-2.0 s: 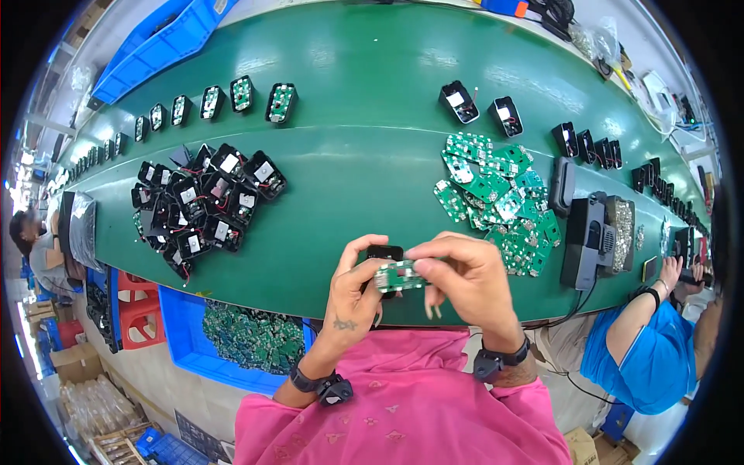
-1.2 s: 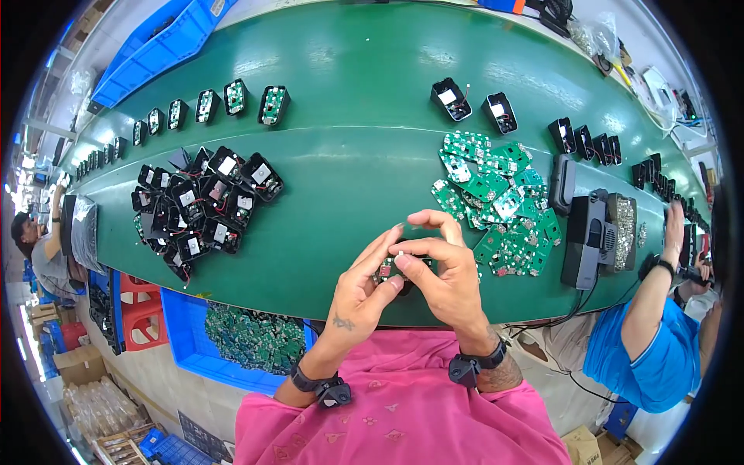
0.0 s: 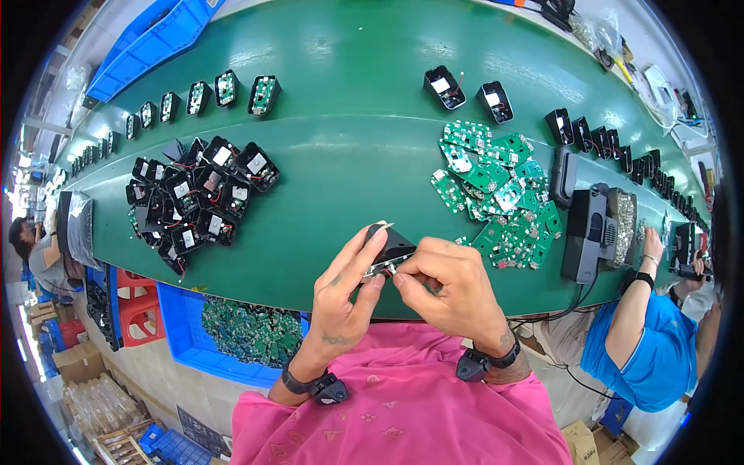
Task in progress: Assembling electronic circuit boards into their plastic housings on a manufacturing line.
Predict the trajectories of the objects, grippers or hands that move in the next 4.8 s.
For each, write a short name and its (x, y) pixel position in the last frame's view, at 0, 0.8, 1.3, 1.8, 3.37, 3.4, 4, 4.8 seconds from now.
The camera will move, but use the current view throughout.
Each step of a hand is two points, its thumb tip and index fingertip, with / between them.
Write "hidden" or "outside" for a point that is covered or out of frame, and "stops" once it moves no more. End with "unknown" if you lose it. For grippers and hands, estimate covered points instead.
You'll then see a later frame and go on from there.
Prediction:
black plastic housing: (389, 244) (384, 245) (381, 243) (369, 262) (365, 256) (366, 256) (371, 258) (337, 228)
green circuit board: (388, 264) (390, 264) (380, 254) (360, 278) (369, 261) (369, 261) (372, 261) (338, 230)
left hand: (376, 277)/(381, 233) (375, 277)/(388, 236) (379, 267)/(370, 221) (396, 277)/(391, 229) (367, 268)/(366, 231) (367, 265)/(366, 231) (368, 256)/(370, 227) (338, 226)/(336, 200)
right hand: (402, 277)/(406, 274) (398, 275)/(403, 274) (402, 253)/(414, 257) (402, 264)/(401, 263) (387, 260)/(401, 269) (387, 260)/(399, 265) (390, 257)/(380, 219) (357, 214)/(349, 189)

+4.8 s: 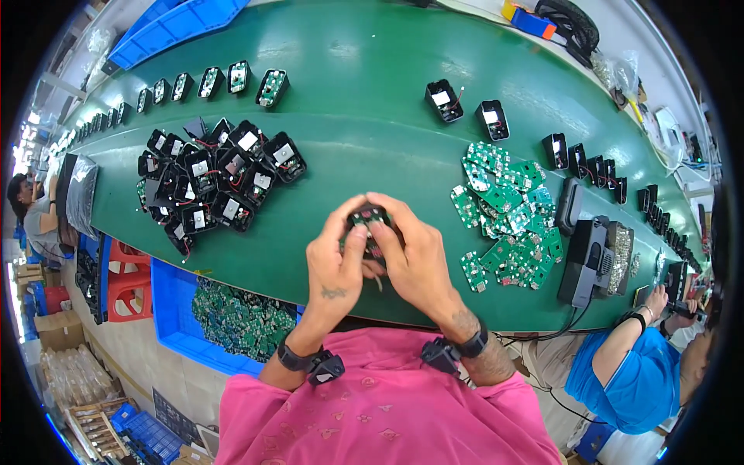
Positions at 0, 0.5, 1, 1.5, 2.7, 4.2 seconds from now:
black plastic housing: (369, 228) (341, 89) (299, 82) stops
green circuit board: (370, 230) (341, 89) (299, 81) stops
black plastic housing: (443, 101) (443, 101) (400, 163) (387, 234) (410, 251) (396, 251)
green circuit board: (474, 271) (474, 271) (474, 271) (466, 283) (412, 263) (399, 269)
left hand: (361, 227)/(361, 202) (372, 237)/(372, 220) (391, 247)/(358, 192) (392, 265)/(399, 236) (409, 281)/(404, 223) (387, 280)/(405, 242)
right hand: (382, 219)/(376, 193) (348, 86)/(367, 78) (396, 174)/(410, 149) (466, 310)/(471, 268) (423, 268)/(430, 263) (411, 282)/(417, 280)

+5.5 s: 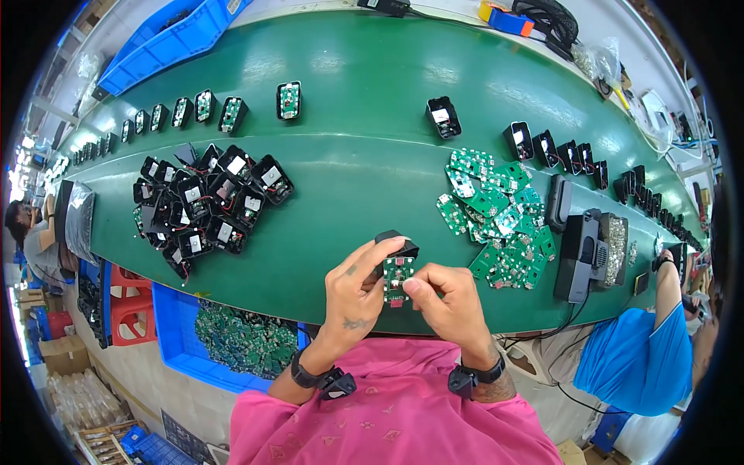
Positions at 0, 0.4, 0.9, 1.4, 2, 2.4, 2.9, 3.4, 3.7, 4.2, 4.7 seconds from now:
black plastic housing: (396, 250) (397, 252) (391, 260) (390, 259) (340, 109) (321, 94) stops
green circuit board: (398, 280) (400, 268) (390, 263) (388, 259) (340, 107) (321, 93) stops
black plastic housing: (443, 117) (443, 117) (443, 117) (443, 117) (443, 117) (409, 158) (352, 229) (367, 252) (374, 253) (380, 251) (412, 266)
green circuit board: hidden hidden hidden (465, 159) (465, 159) (465, 159) (465, 159) (465, 159) (460, 161) (443, 252) (409, 274)
left hand: (390, 272)/(397, 240) (384, 274)/(393, 234) (385, 258)/(387, 234) (382, 255)/(385, 236) (351, 229)/(332, 201) (357, 237)/(347, 213) (376, 253)/(336, 201) (366, 267)/(368, 258) (364, 259)/(370, 261) (384, 270)/(389, 265) (402, 291)/(404, 252)
right hand: (403, 283)/(412, 293) (406, 274)/(415, 283) (400, 271)/(409, 258) (395, 261)/(397, 228) (350, 106)/(355, 94) (389, 104)/(408, 73) (361, 243)/(368, 222) (456, 193)/(459, 177) (464, 169)/(457, 156) (468, 233)/(467, 220) (425, 272)/(428, 261)

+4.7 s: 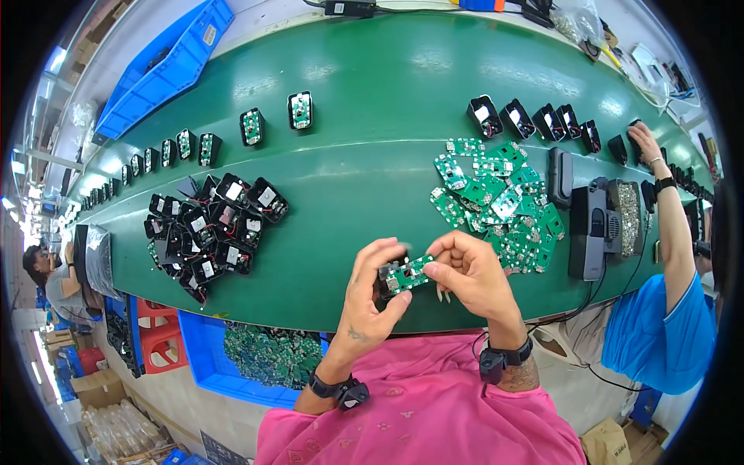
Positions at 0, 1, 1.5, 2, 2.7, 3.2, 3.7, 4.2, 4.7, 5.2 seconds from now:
black plastic housing: (392, 270) (395, 264) (396, 265) (396, 270) (381, 270) (386, 270) (380, 273) (360, 250) (365, 268) (377, 264)
green circuit board: (408, 274) (402, 277) (403, 275) (406, 282) (392, 283) (393, 285) (388, 285) (382, 265) (390, 274) (381, 283)
left hand: (405, 292)/(401, 254) (407, 288)/(393, 238) (409, 285)/(394, 237) (413, 292)/(402, 239) (395, 292)/(388, 238) (398, 295)/(397, 241) (391, 293)/(398, 246) (391, 278)/(386, 233) (409, 297)/(398, 245) (382, 275)/(394, 236)
right hand: (425, 271)/(428, 258) (421, 271)/(420, 257) (404, 293)/(402, 286) (415, 291)/(417, 288) (413, 290)/(416, 289) (416, 291)/(420, 290) (409, 291)/(414, 291) (418, 263)/(418, 253) (417, 266)/(419, 272) (399, 285)/(413, 295)

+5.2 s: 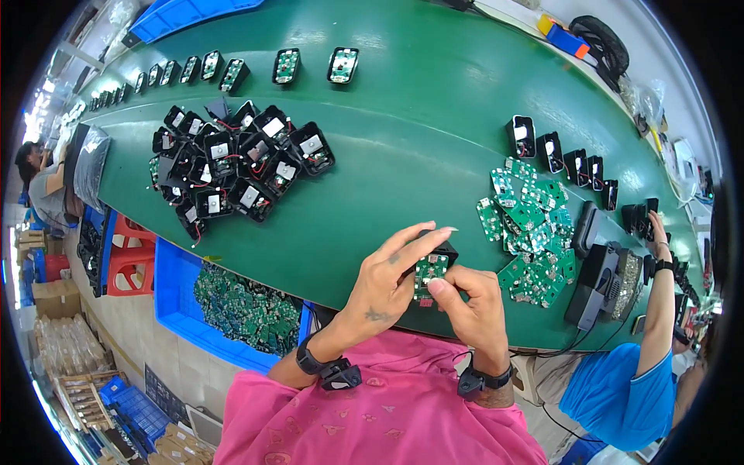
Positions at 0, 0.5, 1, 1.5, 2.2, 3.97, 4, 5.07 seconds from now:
black plastic housing: (436, 258) (441, 251) (440, 254) (406, 228) (370, 68) stops
green circuit board: (430, 278) (440, 258) (441, 258) (406, 228) (371, 67) stops
black plastic housing: (521, 137) (521, 137) (521, 137) (521, 137) hidden (394, 224) (394, 225) (406, 230)
green circuit board: (503, 187) (503, 187) (503, 187) (503, 187) (503, 187) (406, 245) (404, 249) (397, 246)
left hand: (411, 266)/(439, 231) (422, 259)/(429, 231) (423, 248)/(428, 231) (384, 216)/(388, 199) (362, 217)/(376, 227) (398, 246)/(409, 236) (397, 246)/(408, 236) (407, 254)/(404, 209)
right hand: (431, 282)/(437, 295) (434, 265)/(446, 279) (434, 260)/(438, 221) (408, 224)/(404, 192) (463, 116)/(501, 87) (421, 244)/(421, 218) (421, 245)/(421, 221) (419, 250)/(422, 234)

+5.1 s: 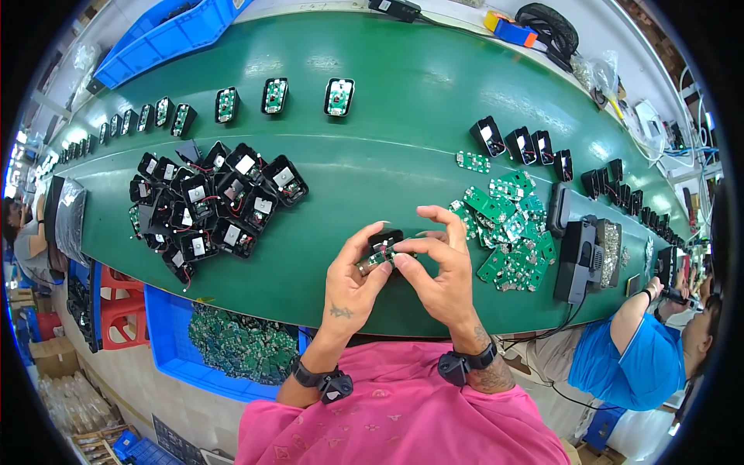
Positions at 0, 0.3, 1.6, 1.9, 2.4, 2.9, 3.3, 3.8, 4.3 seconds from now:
black plastic housing: (385, 244) (395, 248) (400, 259) (394, 256) (401, 254) (399, 261) (404, 252) (399, 255) (397, 258)
green circuit board: (379, 260) (382, 267) (396, 275) (399, 269) (408, 265) (415, 269) (396, 280) (398, 263) (393, 263)
left hand: (389, 267)/(380, 225) (398, 269)/(389, 230) (389, 285)/(404, 243) (388, 280)/(406, 241) (406, 286)/(398, 233) (404, 286)/(399, 238) (394, 270)/(397, 236) (391, 271)/(390, 229) (385, 254)/(388, 235)
right hand: (400, 260)/(400, 245) (391, 266)/(389, 256) (414, 285)/(416, 282) (410, 279)/(418, 280) (420, 261)/(423, 258) (421, 268)/(423, 285) (405, 281)/(409, 289) (409, 268)/(416, 276) (406, 263)/(403, 230)

